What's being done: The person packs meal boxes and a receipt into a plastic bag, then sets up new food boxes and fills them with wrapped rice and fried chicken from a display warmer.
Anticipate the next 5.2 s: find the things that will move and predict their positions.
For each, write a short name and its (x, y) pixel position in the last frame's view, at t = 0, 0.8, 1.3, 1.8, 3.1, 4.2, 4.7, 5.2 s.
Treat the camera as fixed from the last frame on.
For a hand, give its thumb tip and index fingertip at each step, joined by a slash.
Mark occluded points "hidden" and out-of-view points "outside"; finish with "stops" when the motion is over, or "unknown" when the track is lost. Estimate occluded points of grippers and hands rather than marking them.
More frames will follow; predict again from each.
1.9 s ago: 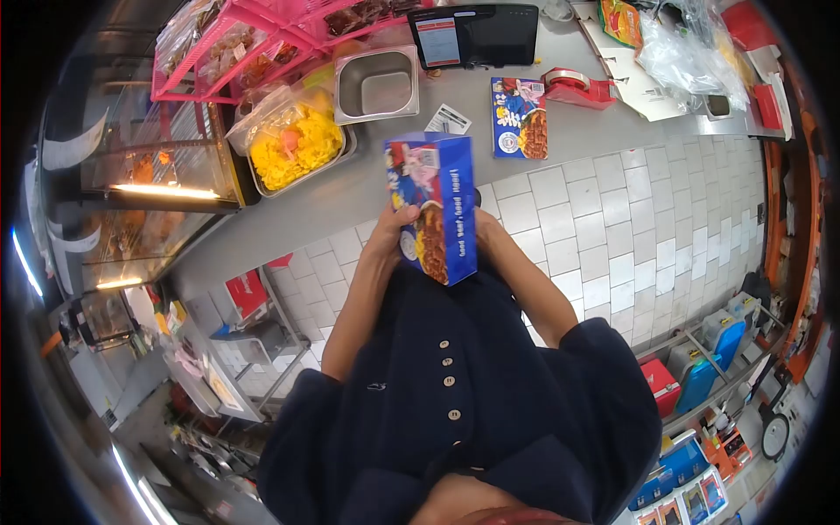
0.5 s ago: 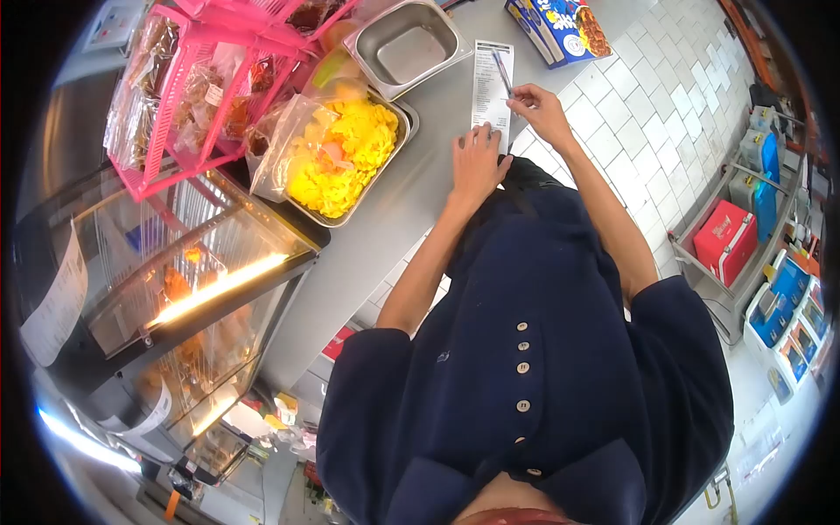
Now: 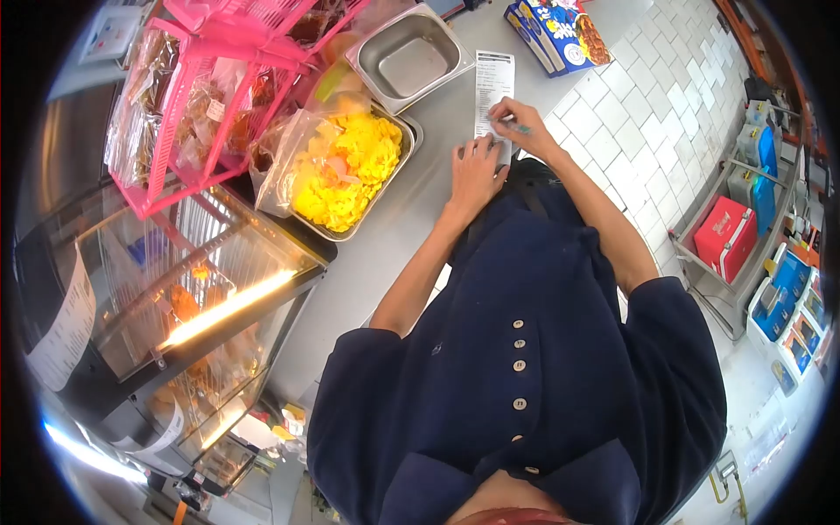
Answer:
white paper receipt: (493, 102) (468, 95) stops
slim pen: (513, 126) (460, 83) stops
clear plastic carrier bag: hidden outside outside outside hidden hidden (754, 55) (702, 220)
left hand: (505, 168)/(499, 144) (586, 66)/(578, 66) (674, 18)/(671, 16) (674, 6)/(671, 6) unknown
right hand: (497, 120)/(501, 113) outside outside outside unknown

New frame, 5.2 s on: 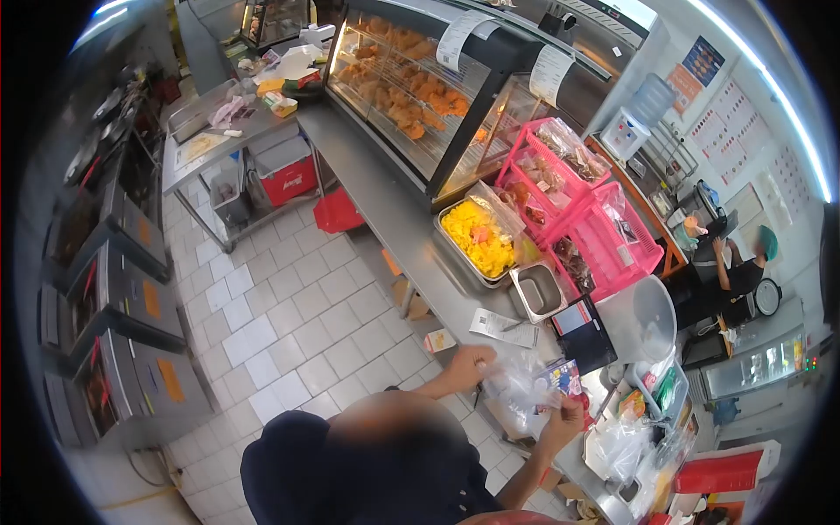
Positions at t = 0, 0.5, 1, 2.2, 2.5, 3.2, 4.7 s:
blue printed meal box: (560, 383) (560, 383) (560, 383) (560, 383) (560, 383) (560, 383) (544, 349)
clear plastic carrier bag: (522, 387) (473, 355) (431, 326) (536, 446) (559, 457) (556, 423) (546, 399)
left hand: (498, 369)/(487, 366) (448, 353)/(449, 324) (371, 314)/(371, 295) (522, 416)/(514, 415) (561, 436)/(555, 434) (540, 412)/(556, 406) (528, 355)/(527, 356)
right hand: (554, 396)/(558, 400) (523, 382)/(537, 370) (504, 316)/(508, 298) (558, 456)/(564, 454) (536, 465)/(552, 457) (545, 436)/(564, 417) (564, 345)/(565, 341)

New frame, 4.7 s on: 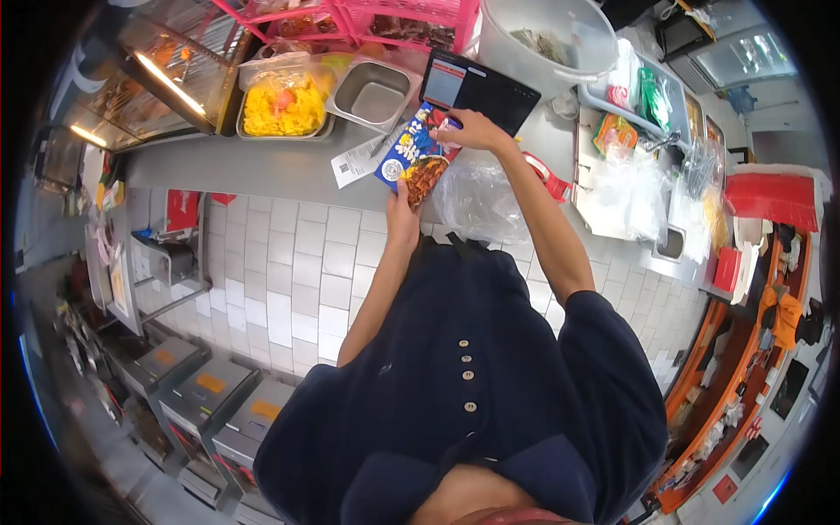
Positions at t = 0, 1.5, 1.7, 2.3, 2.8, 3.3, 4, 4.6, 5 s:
blue printed meal box: (419, 154) (459, 199) (461, 200) (481, 198) (481, 198) (481, 198) (468, 201) stops
clear plastic packet of disposables: hidden hidden (643, 72) (676, 84) (627, 121) (566, 123) hidden hidden hidden
left hand: (398, 180)/(409, 175) (441, 205)/(430, 203) (438, 205)/(428, 203) (488, 161)/(483, 153) (618, 133)/(616, 129) (535, 146)/(521, 135) (459, 227)/(488, 187) (431, 183)/(422, 186) (423, 193)/(414, 192)
right hand: (432, 137)/(445, 121) (543, 182)/(543, 172) (641, 84)/(646, 81) (677, 95)/(674, 88) (639, 143)/(625, 130) (573, 141)/(571, 126) (515, 196)/(515, 199) (518, 185)/(509, 189) (508, 197)/(525, 182)

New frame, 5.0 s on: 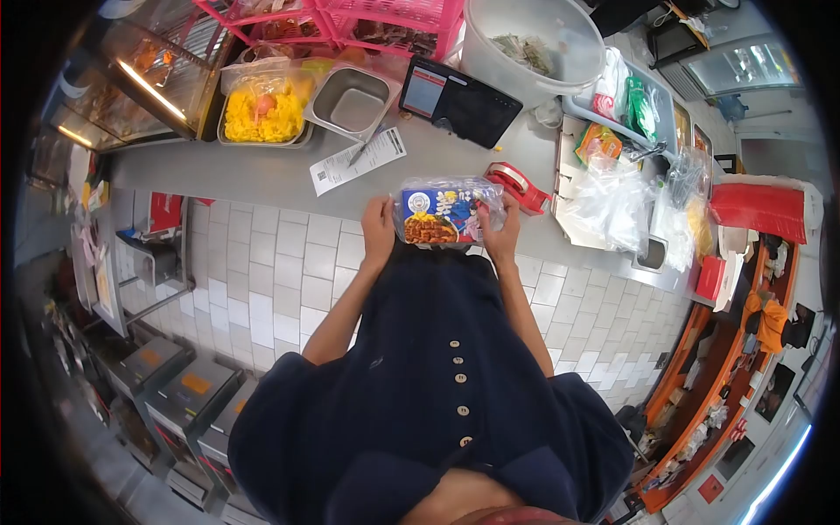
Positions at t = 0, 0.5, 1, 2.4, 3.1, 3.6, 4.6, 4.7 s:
blue printed meal box: (444, 217) (446, 213) (456, 220) (483, 203) (506, 132) (463, 200) (438, 193) (436, 195)
clear plastic carrier bag: (448, 210) (441, 220) (461, 217) (457, 240) (467, 117) (447, 196) (428, 215) (430, 213)
left hand: (399, 204)/(391, 203) (388, 221)/(383, 233) (404, 211)/(408, 212) (472, 220)/(471, 203) (478, 117)/(475, 88) (456, 189)/(457, 172) (421, 203)/(429, 187) (420, 207)/(428, 194)
right hand: (484, 210)/(501, 195) (484, 235)/(501, 219) (534, 202)/(544, 158) (422, 225)/(421, 198) (620, 248)/(603, 242) (643, 251)/(643, 251) (441, 195)/(439, 187) (445, 195)/(441, 188)

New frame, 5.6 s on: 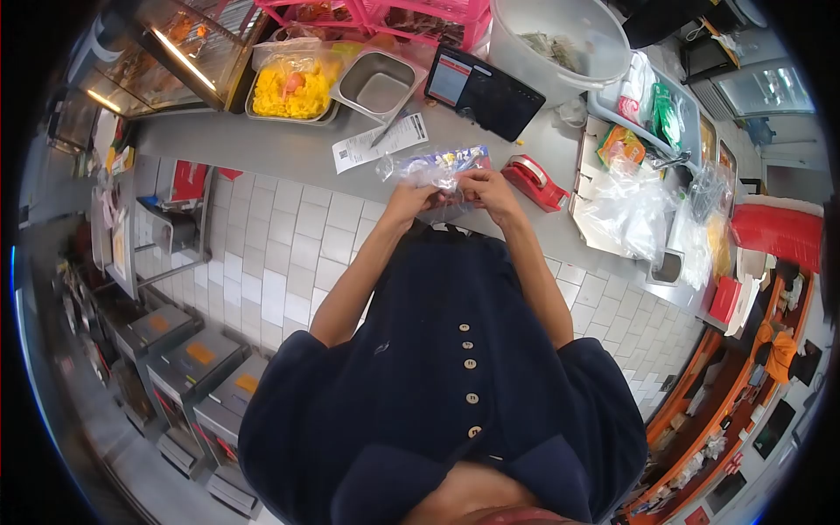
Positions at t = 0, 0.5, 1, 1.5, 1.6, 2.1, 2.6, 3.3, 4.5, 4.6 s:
left hand: (439, 186)/(444, 182) (439, 185)/(442, 184) (440, 185)/(443, 183) (441, 183)/(443, 184) (441, 182)/(444, 183) (441, 179)/(444, 182) (450, 177)/(450, 185) (409, 139)/(417, 124) (420, 136)/(425, 129) (412, 137)/(422, 126)
right hand: (459, 182)/(455, 180) (453, 185)/(450, 186) (454, 182)/(451, 182) (456, 180)/(454, 184) (458, 178)/(456, 181) (447, 188)/(450, 186) (464, 176)/(465, 169) (554, 167)/(567, 163) (450, 138)/(455, 135) (445, 134)/(449, 133)

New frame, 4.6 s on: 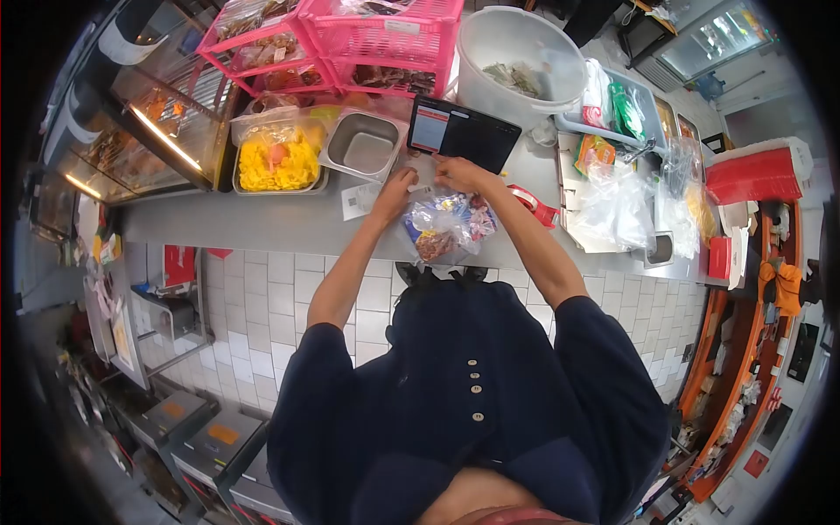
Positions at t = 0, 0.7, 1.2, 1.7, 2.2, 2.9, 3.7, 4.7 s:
blue printed meal box: (449, 226) (449, 226) (449, 226) (449, 226) (449, 226) (449, 226) (449, 226) (535, 243)
white paper receipt: (374, 194) (436, 169) (458, 164) (445, 199) (431, 217) (442, 213) (439, 208) (531, 251)
clear plastic carrier bag: (446, 226) (446, 226) (446, 226) (446, 226) (446, 226) (446, 226) (446, 226) (563, 248)
left hand: (406, 191)/(415, 179) (443, 159)/(441, 154) (484, 149)/(485, 143) (409, 212)/(404, 206) (404, 244)/(408, 239) (431, 254)/(431, 249) (429, 255)/(431, 250) (481, 270)/(487, 249)
right hand: (438, 182)/(441, 180) (474, 146)/(477, 151) (493, 148)/(502, 148) (497, 181)/(503, 183) (466, 186)/(471, 184) (551, 214)/(552, 221) (440, 235)/(464, 234) (580, 258)/(574, 255)

